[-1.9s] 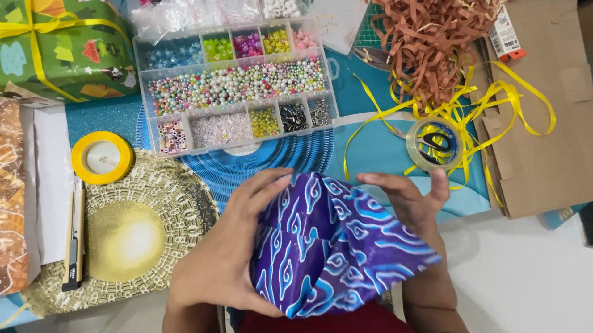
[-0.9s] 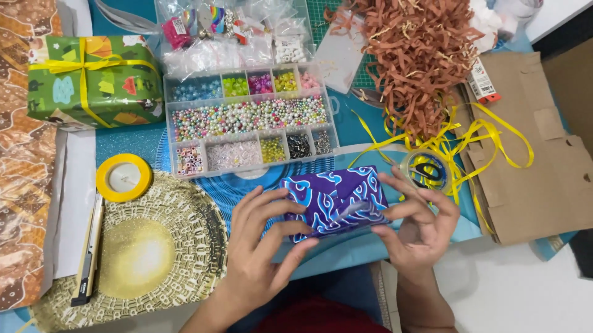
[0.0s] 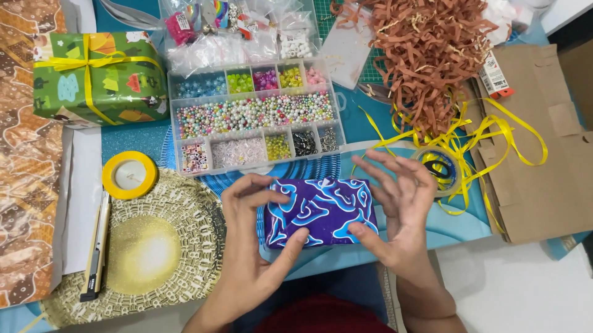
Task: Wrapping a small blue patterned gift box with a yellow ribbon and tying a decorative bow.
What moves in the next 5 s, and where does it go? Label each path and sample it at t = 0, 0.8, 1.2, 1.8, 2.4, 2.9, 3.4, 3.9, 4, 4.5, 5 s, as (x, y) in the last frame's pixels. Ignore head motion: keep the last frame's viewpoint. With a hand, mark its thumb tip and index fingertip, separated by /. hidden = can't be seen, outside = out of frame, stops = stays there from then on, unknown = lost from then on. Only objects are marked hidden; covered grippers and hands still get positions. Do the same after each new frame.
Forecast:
blue and purple patterned gift box: (320, 213) (307, 210) (305, 209) (305, 210) (305, 209) (307, 208) (307, 210) (308, 211) (309, 213) (309, 225) (299, 214)
left hand: (301, 232)/(280, 204) (308, 265)/(313, 240) (317, 259)/(320, 240) (312, 263)/(319, 241) (313, 263)/(319, 241) (315, 262)/(319, 242) (321, 274)/(309, 238) (273, 214)/(247, 175) (270, 215)/(246, 176) (275, 254)/(245, 202) (280, 267)/(274, 222)
right hand: (354, 225)/(393, 168) (334, 266)/(359, 254) (329, 262)/(349, 248) (332, 287)/(340, 276) (331, 272)/(338, 262) (322, 254)/(328, 248) (346, 232)/(358, 206) (340, 269)/(363, 233) (345, 260)/(366, 220) (359, 239)/(367, 204) (360, 227)/(338, 224)

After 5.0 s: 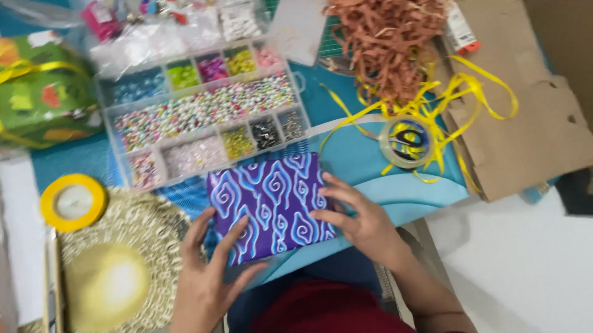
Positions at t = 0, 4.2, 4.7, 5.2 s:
blue and purple patterned gift box: (271, 208) (272, 193) stops
yellow satin ribbon piece: hidden (267, 127) (309, 218) (387, 90)
right hand: (337, 211)/(312, 213) (504, 63)/(505, 69) (350, 238)/(341, 239) (440, 53)/(446, 56)

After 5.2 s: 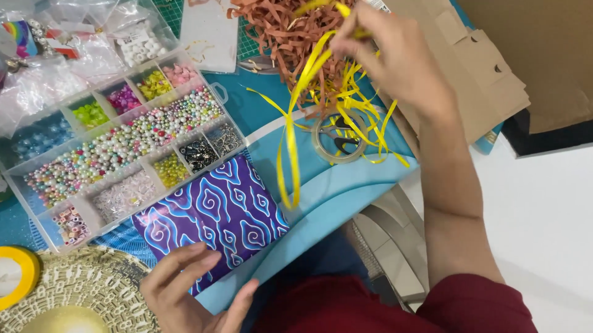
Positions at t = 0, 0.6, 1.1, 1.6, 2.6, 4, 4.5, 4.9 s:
long yellow satin ribbon: hidden (427, 37) (264, 267) (227, 156) (202, 227) (220, 216) (179, 167) (205, 206)
yellow satin ribbon piece: (301, 88) (312, 71) stops
left hand: (257, 275)/(209, 259) (249, 261)/(230, 245) (296, 269)/(262, 230) outside (87, 278)/(86, 269) (151, 259)/(162, 262) (98, 220)/(115, 216) (115, 260)/(139, 264)
right hand: (335, 43)/(342, 45) (452, 1)/outside (280, 263)/(289, 256) outside/(428, 18) (295, 183)/(280, 161) (283, 182)/(282, 183) (263, 138)/(262, 138) (282, 150)/(282, 157)

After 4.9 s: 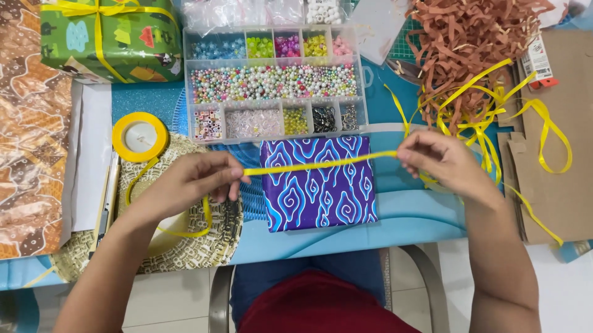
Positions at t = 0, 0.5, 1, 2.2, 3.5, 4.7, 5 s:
blue and purple patterned gift box: (318, 182) (318, 182) (317, 183) (334, 195) stops
long yellow satin ribbon: (318, 166) (317, 186) (317, 186) (382, 182) (454, 102) (417, 74) (385, 121)
left hand: (237, 170)/(249, 183) (257, 193)/(258, 200) (264, 182)/(258, 165) (248, 184)/(257, 164) (413, 69)/(446, 40) (427, 44)/(445, 42) (445, 51)/(460, 43)
right hand: (402, 153)/(396, 158) (374, 186)/(367, 168) (363, 183)/(352, 140) (388, 182)/(383, 170) (521, 7)/outside (414, 81)/(387, 57) (384, 105)/(386, 98)

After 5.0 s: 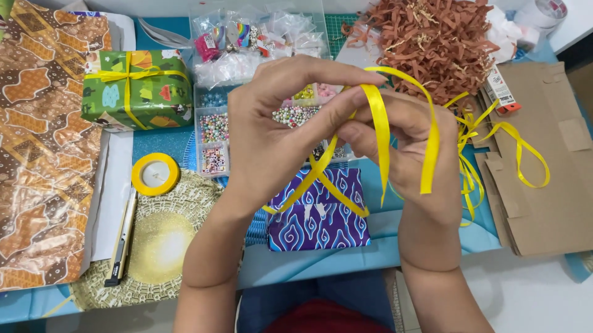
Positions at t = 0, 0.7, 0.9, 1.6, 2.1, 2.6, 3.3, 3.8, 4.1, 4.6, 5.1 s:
long yellow satin ribbon: (338, 139) (353, 117) (340, 117) (373, 119) (363, 110) (364, 112) (365, 133) (357, 145) (357, 158) (359, 159) (331, 174)
left hand: (361, 90)/(370, 85) (356, 90)/(368, 80) (341, 80)/(358, 70) (354, 156)/(349, 152) (363, 116)/(362, 115) (364, 127)/(348, 123) (378, 125)/(368, 122) (359, 166)/(348, 136) (324, 187)/(313, 151) (281, 225)/(284, 190) (310, 181)/(306, 131)
right hand: (340, 128)/(343, 124) (343, 130)/(358, 123) (362, 134)/(347, 101) (357, 120)/(355, 99) (350, 132)/(385, 104) (366, 119)/(382, 103) (356, 138)/(366, 134) (358, 154)/(357, 146) (353, 165)/(356, 162) (352, 163)/(359, 158) (333, 181)/(336, 168)

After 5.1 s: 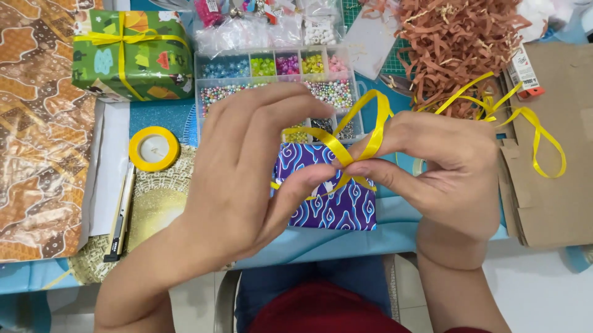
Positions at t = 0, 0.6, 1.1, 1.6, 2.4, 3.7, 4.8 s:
blue and purple patterned gift box: (324, 187) (324, 187) (324, 187) (324, 187) (324, 187) (321, 199) (326, 199)
long yellow satin ribbon: (347, 161) (331, 201) (325, 184) (325, 185) (330, 193) (329, 195) (337, 216)
left hand: (326, 170)/(322, 110) (321, 278)/(304, 284) (315, 289)/(296, 274) (327, 196)/(311, 209) (326, 249)/(325, 245) (307, 246)/(311, 245) (282, 219)/(289, 216)
right hand: (347, 169)/(350, 154) (370, 142)/(367, 140) (348, 102)/(352, 115) (338, 180)/(331, 172) (332, 175)/(333, 171) (345, 160)/(355, 161) (392, 211)/(393, 209)

